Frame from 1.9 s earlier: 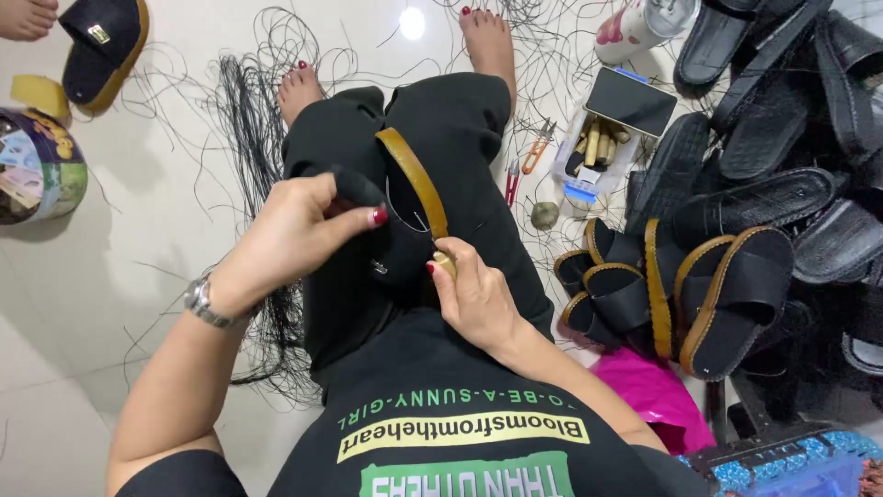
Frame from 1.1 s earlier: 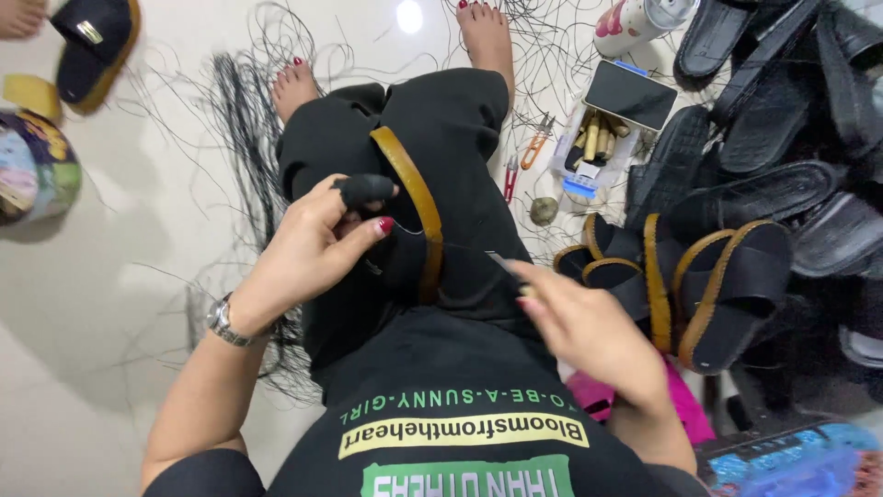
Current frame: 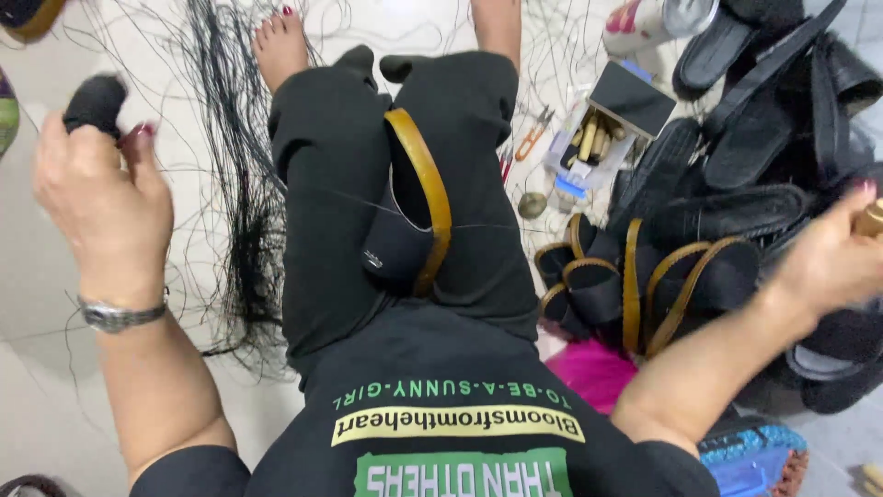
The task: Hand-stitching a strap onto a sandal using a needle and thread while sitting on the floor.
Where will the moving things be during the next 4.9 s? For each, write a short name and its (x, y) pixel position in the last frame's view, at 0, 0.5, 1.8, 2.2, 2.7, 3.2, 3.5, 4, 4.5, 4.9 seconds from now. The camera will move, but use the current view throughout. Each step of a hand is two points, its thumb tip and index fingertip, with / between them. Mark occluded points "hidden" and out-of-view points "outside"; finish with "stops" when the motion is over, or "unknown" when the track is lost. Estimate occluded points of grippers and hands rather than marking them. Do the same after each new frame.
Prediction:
wooden-handled stitching awl: (868, 220) (481, 256) (502, 237) (506, 231) (487, 239) (475, 229) (503, 243) (465, 221) (462, 240) (466, 239)
black stitching thread: (448, 225) (412, 225) (414, 207) (414, 207) (414, 207) (414, 207) (414, 207) (414, 207) (427, 214) (432, 211)
left hand: (137, 131)/(115, 131) (353, 258)/(321, 271) (411, 195)/(416, 115) (423, 178)/(405, 127) (435, 172)/(400, 129) (424, 158)/(407, 111) (433, 175)/(401, 129) (414, 214)/(356, 197) (393, 220)/(402, 215) (400, 211)/(371, 215)
right hand: (869, 191)/(850, 213) (446, 248)/(451, 243) (502, 251)/(460, 215) (513, 249)/(467, 206) (495, 256)/(468, 213) (481, 244)/(457, 203) (505, 266)/(476, 215) (467, 237)/(464, 209) (460, 248)/(462, 222) (459, 245)/(472, 217)

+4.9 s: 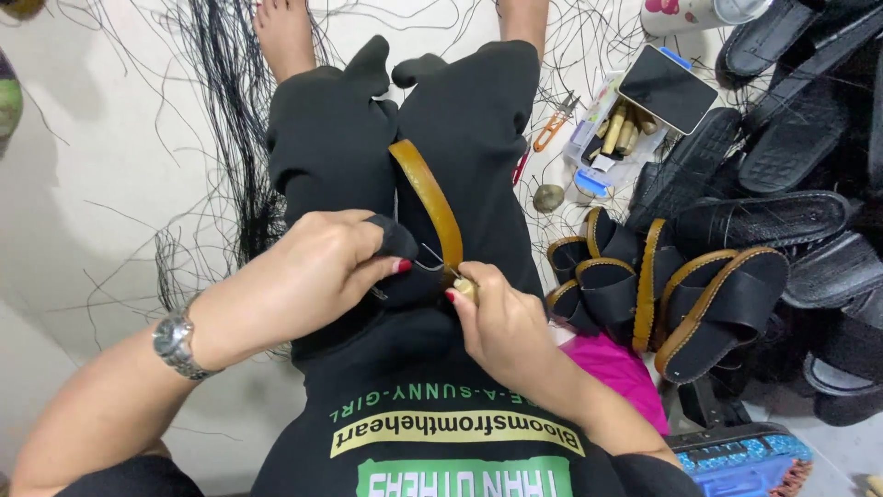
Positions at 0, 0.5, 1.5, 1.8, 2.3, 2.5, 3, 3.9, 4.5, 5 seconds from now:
black sandal with tan sole: (422, 224) (422, 224) (422, 224) (422, 224) (422, 224) (422, 224) (422, 224) (422, 224) (422, 224) (414, 249)
wooden-handled stitching awl: (464, 286) (528, 301) (849, 285) (509, 297) (502, 256) (528, 291) (542, 295) (500, 272) (493, 298) (499, 286)
black stitching thread: (426, 268) (460, 281) (449, 285) (421, 265) (422, 259) (399, 243) (408, 252) (422, 266) (415, 263) (417, 257)
left hand: (393, 266)/(361, 272) (366, 266)/(377, 242) (170, 210)/(144, 179) (361, 285)/(312, 294) (371, 184)/(402, 178) (288, 188)/(250, 200) (461, 218)/(440, 182) (372, 191)/(398, 198) (383, 253)/(357, 255) (414, 220)/(407, 158)
right hand: (456, 291)/(470, 263) (474, 324)/(491, 279) (818, 213)/(882, 196) (472, 273)/(472, 276) (455, 254)/(458, 262) (479, 291)/(486, 298) (575, 259)/(572, 267) (457, 269)/(458, 274) (468, 312)/(478, 243) (497, 296)/(451, 260)

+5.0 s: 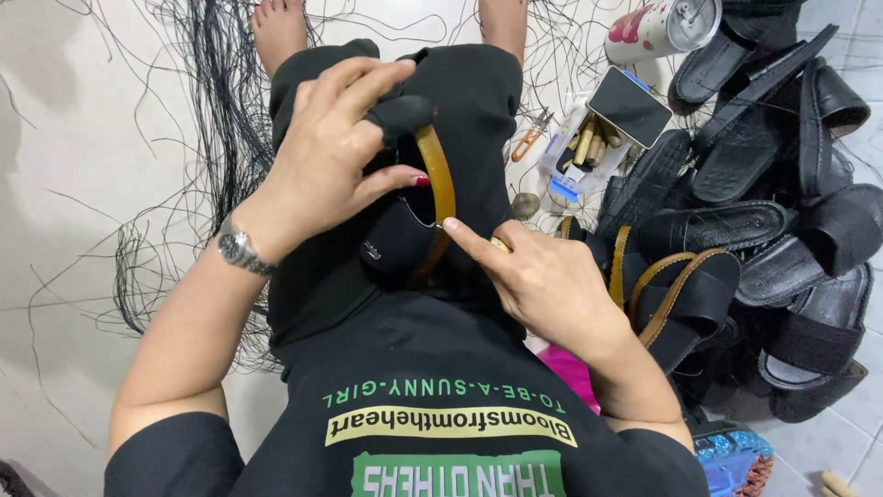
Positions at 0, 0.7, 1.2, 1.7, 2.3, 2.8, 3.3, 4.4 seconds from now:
black sandal with tan sole: (415, 210) (417, 213) (416, 209) (409, 194) (420, 217) (421, 209) (410, 209) (412, 180)
wooden-handled stitching awl: (497, 246) (510, 196) (447, 189) (482, 236) (512, 251) (493, 238) (480, 249) (542, 263)
black stitching thread: (419, 215) (395, 204) (317, 205) (382, 233) (413, 221) (413, 221) (413, 221) (370, 214)
left hand: (419, 179)/(417, 116) (341, 183)/(301, 221) (50, 166)/(69, 166) (300, 273)/(312, 235) (442, 193)/(449, 139) (456, 187)/(419, 139) (452, 203)/(406, 150) (311, 212)/(309, 194)
right hand: (493, 258)/(453, 218) (461, 188)/(467, 142) (441, 176)/(436, 109) (510, 256)/(472, 220) (512, 272)/(471, 219) (509, 260)/(472, 216) (498, 261)/(466, 230) (434, 235)/(428, 223)

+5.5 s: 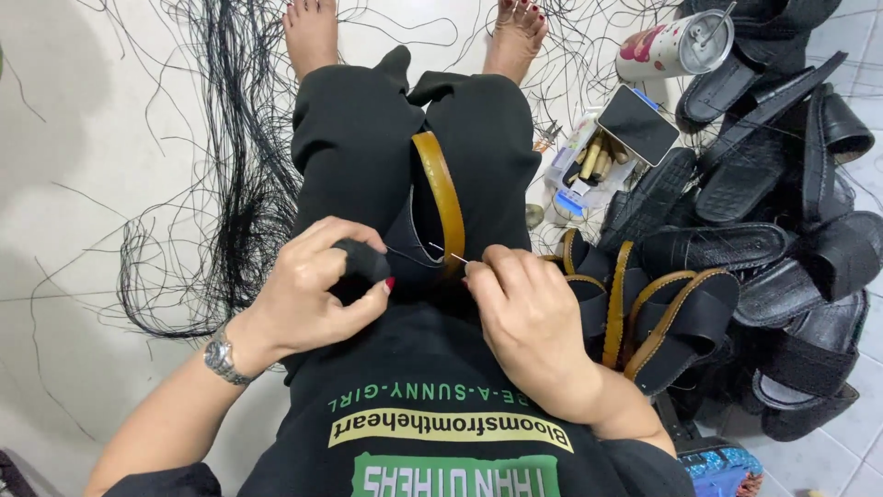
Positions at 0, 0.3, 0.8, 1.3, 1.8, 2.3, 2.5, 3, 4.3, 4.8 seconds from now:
wooden-handled stitching awl: (468, 264) (469, 261) (470, 259) (473, 263) (473, 261) (453, 257) (544, 304) (464, 266) (461, 279) (520, 287)
black stitching thread: (413, 257) (418, 263) (415, 269) (420, 266) (422, 266) (406, 271) (387, 262) (429, 251) (439, 258) (463, 273)
left hand: (386, 279)/(365, 285) (395, 259)/(355, 272) (368, 262)/(345, 285) (397, 262)/(361, 279) (400, 262)/(364, 269) (355, 288)/(343, 282) (332, 267)/(312, 263) (400, 274)/(427, 272) (412, 268)/(383, 270) (417, 264)/(414, 268)
right hand: (464, 273)/(470, 264) (469, 273)/(471, 260) (469, 272)/(475, 246) (467, 271)/(478, 244) (465, 271)/(478, 245) (439, 266)/(451, 237) (417, 268)/(412, 257) (471, 282)/(472, 250) (449, 278)/(456, 259) (469, 294)/(479, 260)

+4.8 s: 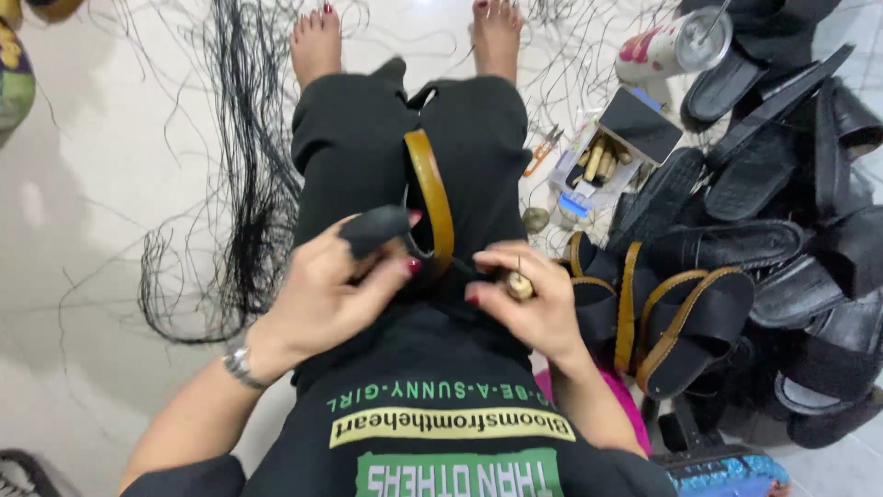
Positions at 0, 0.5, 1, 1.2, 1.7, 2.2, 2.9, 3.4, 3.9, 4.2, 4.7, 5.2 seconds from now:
black sandal with tan sole: (426, 207) (426, 207) (426, 207) (426, 207) (395, 224) (420, 196) (429, 198) (429, 198) (429, 198) (423, 208) (425, 210) (415, 213)
wooden-handled stitching awl: (519, 284) (555, 262) (464, 329) (719, 288) (433, 207) (469, 237) (501, 270) (485, 321) (504, 253) (505, 252) (488, 245) (479, 249)
black stitching thread: (458, 269) (436, 250) (417, 287) (412, 235) (408, 235) (402, 235) (441, 259) (419, 246) (391, 230) stops
left hand: (412, 261)/(409, 264) (428, 264)/(422, 223) (378, 302)/(385, 280) (98, 197)/(66, 197) (429, 312)/(434, 288) (387, 248)/(358, 271) (410, 200)/(430, 206) (286, 249)/(311, 249) (241, 156)/(199, 102) (436, 199)/(418, 153) (455, 191)/(425, 142) (447, 201)/(407, 152)
right hand: (469, 293)/(477, 258) (516, 265)/(533, 282) (431, 290)/(419, 280) (752, 269)/(766, 271) (415, 185)/(404, 127) (430, 235)/(440, 187) (460, 256)/(459, 261) (467, 333)/(445, 301) (493, 262)/(461, 228) (499, 265)/(466, 222) (492, 261)/(465, 224) (487, 263)/(460, 233)

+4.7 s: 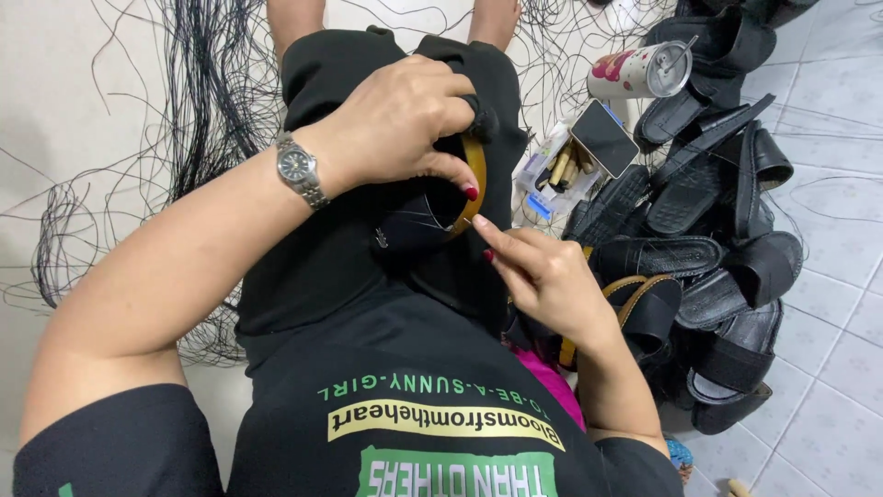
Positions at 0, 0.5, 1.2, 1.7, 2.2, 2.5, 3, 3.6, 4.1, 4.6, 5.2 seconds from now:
wooden-handled stitching awl: (497, 244) (484, 248) (481, 249) (476, 249) (466, 255) (529, 301) (509, 281) (548, 258) (507, 288) (786, 285) (500, 258)
black stitching thread: (425, 215) (425, 215) (425, 215) (418, 227) (446, 242) (484, 264) (454, 258) (430, 237) (459, 251) (422, 218) (448, 243)
left hand: (467, 187)/(445, 133) (459, 197)/(426, 140) (453, 192)/(441, 145) (398, 256)/(380, 247) (426, 248)/(411, 248) (412, 241)/(429, 230) (433, 252)/(419, 221) (423, 257)/(423, 181) (386, 253)/(373, 246) outside (412, 201)/(422, 221)
right hand: (498, 260)/(477, 222) (488, 262)/(468, 230) (476, 260)/(466, 228) (475, 261)/(476, 239) (457, 257)/(461, 242) (533, 333)/(514, 274) (462, 282)/(472, 287) (503, 256)/(531, 275) (466, 289)/(451, 272) (858, 291)/(849, 284) (455, 247)/(457, 254)

